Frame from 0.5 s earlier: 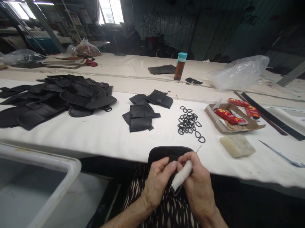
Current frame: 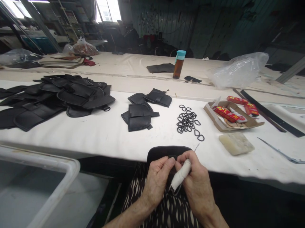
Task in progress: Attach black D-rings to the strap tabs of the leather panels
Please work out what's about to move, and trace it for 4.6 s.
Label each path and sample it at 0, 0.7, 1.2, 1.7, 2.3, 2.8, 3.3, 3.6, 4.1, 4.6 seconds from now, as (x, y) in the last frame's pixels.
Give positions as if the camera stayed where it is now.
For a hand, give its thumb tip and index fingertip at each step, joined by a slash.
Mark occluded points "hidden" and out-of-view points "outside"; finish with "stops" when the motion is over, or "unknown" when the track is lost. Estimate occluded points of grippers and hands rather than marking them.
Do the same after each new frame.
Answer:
awl with white wrapped handle: (182, 174) (191, 153) (191, 150) (191, 153) (191, 147) (204, 141) (201, 166) (198, 185) (173, 182) (254, 192)
black leather panel with strap tab: (169, 156) (166, 149) (167, 147) (167, 147) (167, 147) (169, 146) (169, 145) (168, 146) (169, 146) (165, 142)
left hand: (174, 158)/(174, 173) (169, 149)/(174, 157) (169, 147)/(174, 154) (170, 147)/(173, 156) (169, 146)/(172, 154) (168, 143)/(168, 149) (166, 143)/(168, 148) (168, 145)/(168, 148) (169, 145)/(168, 153) (165, 144)/(168, 144)
right hand: (178, 163)/(180, 167) (179, 141)/(187, 144) (179, 142)/(186, 143) (178, 143)/(185, 145) (177, 141)/(184, 140) (189, 135)/(194, 136) unknown

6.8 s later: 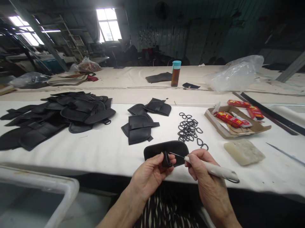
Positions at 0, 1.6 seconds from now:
awl with white wrapped handle: (212, 168) (201, 200)
right hand: (191, 155)/(189, 164) (184, 181)/(179, 182)

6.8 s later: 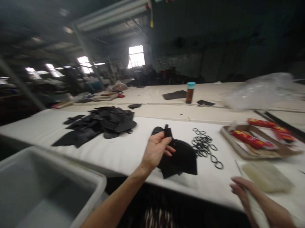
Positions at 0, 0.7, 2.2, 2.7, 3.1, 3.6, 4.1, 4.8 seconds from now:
awl with white wrapped handle: (255, 206) (220, 175) (195, 163) (194, 169) (202, 163) (206, 163) (189, 213) (199, 193)
black leather panel with strap tab: (176, 155) (189, 173) (188, 177) (187, 178) (189, 177) (191, 174) (187, 175) (185, 173)
black D-ring: hidden (215, 157) (191, 149) (188, 153) (190, 157) hidden hidden hidden
left hand: (174, 140)/(175, 141) (190, 154)/(189, 159) (189, 158)/(190, 167) (188, 157)/(190, 152) (189, 158)/(191, 156) (185, 158)/(183, 164) (189, 171)/(188, 177) (185, 170)/(190, 182)
right hand: (230, 189)/(229, 178) (223, 166)/(216, 167) (196, 151)/(192, 154) (193, 159)/(189, 163) (195, 157)/(198, 155) (195, 153)/(200, 154) (188, 201)/(182, 205) (193, 179)/(196, 183)

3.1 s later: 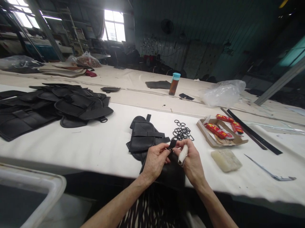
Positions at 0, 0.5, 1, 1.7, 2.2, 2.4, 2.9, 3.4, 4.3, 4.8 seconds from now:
awl with white wrapped handle: (183, 155) (188, 155) (172, 212) (180, 186) (181, 183) (181, 182) (189, 180) (194, 163) (192, 164) (192, 160)
black leather panel with strap tab: (169, 170) (173, 167) (170, 169) (167, 167) (166, 165) (166, 164) (167, 166) (167, 165) (168, 166) (169, 164)
black D-ring: (172, 149) hidden hidden hidden hidden hidden (167, 170) (166, 178) stops
left hand: (171, 150)/(172, 148) (168, 152)/(165, 158) (171, 165)/(169, 171) (168, 164)/(171, 175) (171, 167)/(172, 180) (173, 168)/(173, 180) (169, 166)/(174, 175) (168, 165)/(170, 171) (168, 165)/(171, 174) (171, 164)/(170, 169)
right hand: (177, 149)/(179, 147) (178, 145)/(183, 146) (172, 200)/(164, 204) (174, 172)/(177, 175) (175, 169)/(178, 174) (174, 169)/(178, 174) (183, 168)/(189, 168) (179, 157)/(186, 156) (178, 161)/(184, 158) (178, 155)/(184, 155)

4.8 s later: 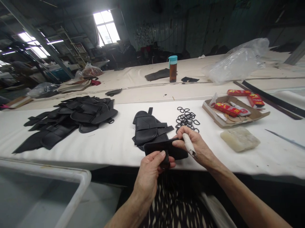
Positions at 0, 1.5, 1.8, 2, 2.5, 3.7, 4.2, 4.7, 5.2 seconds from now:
awl with white wrapped handle: (188, 144) outside outside outside (286, 141) (205, 153) (200, 154) (206, 169) (208, 175)
black leather panel with strap tab: (166, 151) (162, 143) (163, 143) (164, 142) (164, 143) (166, 148) stops
black D-ring: (165, 162) (162, 153) (163, 152) (164, 151) (165, 153) (167, 155) (167, 154) (164, 157) (163, 157)
left hand: (168, 151)/(168, 156) (163, 147)/(165, 146) unknown
right hand: (173, 142)/(181, 141) (279, 151)/(282, 161) (285, 139)/(285, 153) (271, 133)/(271, 148) (257, 131)/(263, 144) (187, 144)/(188, 152) (181, 146)/(183, 154) (184, 160)/(187, 163) (187, 163)/(191, 163)

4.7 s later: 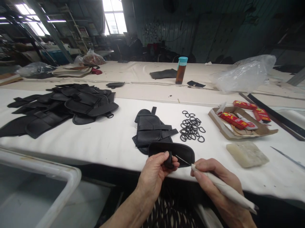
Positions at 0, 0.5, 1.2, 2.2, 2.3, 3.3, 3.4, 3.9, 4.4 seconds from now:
awl with white wrapped handle: (222, 187) (227, 196) (263, 208) (217, 154) (210, 150) (213, 147) (205, 146) (186, 155) (188, 159)
black leather panel with strap tab: (172, 155) (171, 155) (156, 136) (100, 92) stops
black leather panel with strap tab: (149, 129) (149, 129) (149, 129) (151, 133) (151, 133) (178, 168) (179, 169) (171, 169) (171, 172)
black D-ring: (170, 164) (168, 164) (155, 148) hidden hidden hidden hidden hidden hidden
black D-ring: hidden hidden (202, 140) (204, 138) (202, 138) (199, 139) (196, 138) (183, 142) (182, 147)
left hand: (170, 152)/(173, 158) (169, 153)/(172, 158) (151, 140)/(156, 139) (160, 128)/(161, 126) (160, 128)/(160, 126) (183, 148)/(182, 155) (183, 148)/(184, 156) (183, 150)/(183, 159) (183, 149)/(185, 148)
right hand: (195, 173)/(198, 175) (201, 177)/(204, 178) (227, 182)/(225, 185) (204, 143)/(202, 144) (200, 141)/(198, 142) (204, 136)/(205, 140) (199, 136)/(199, 140) (188, 143)/(182, 142) (189, 149)/(182, 149)

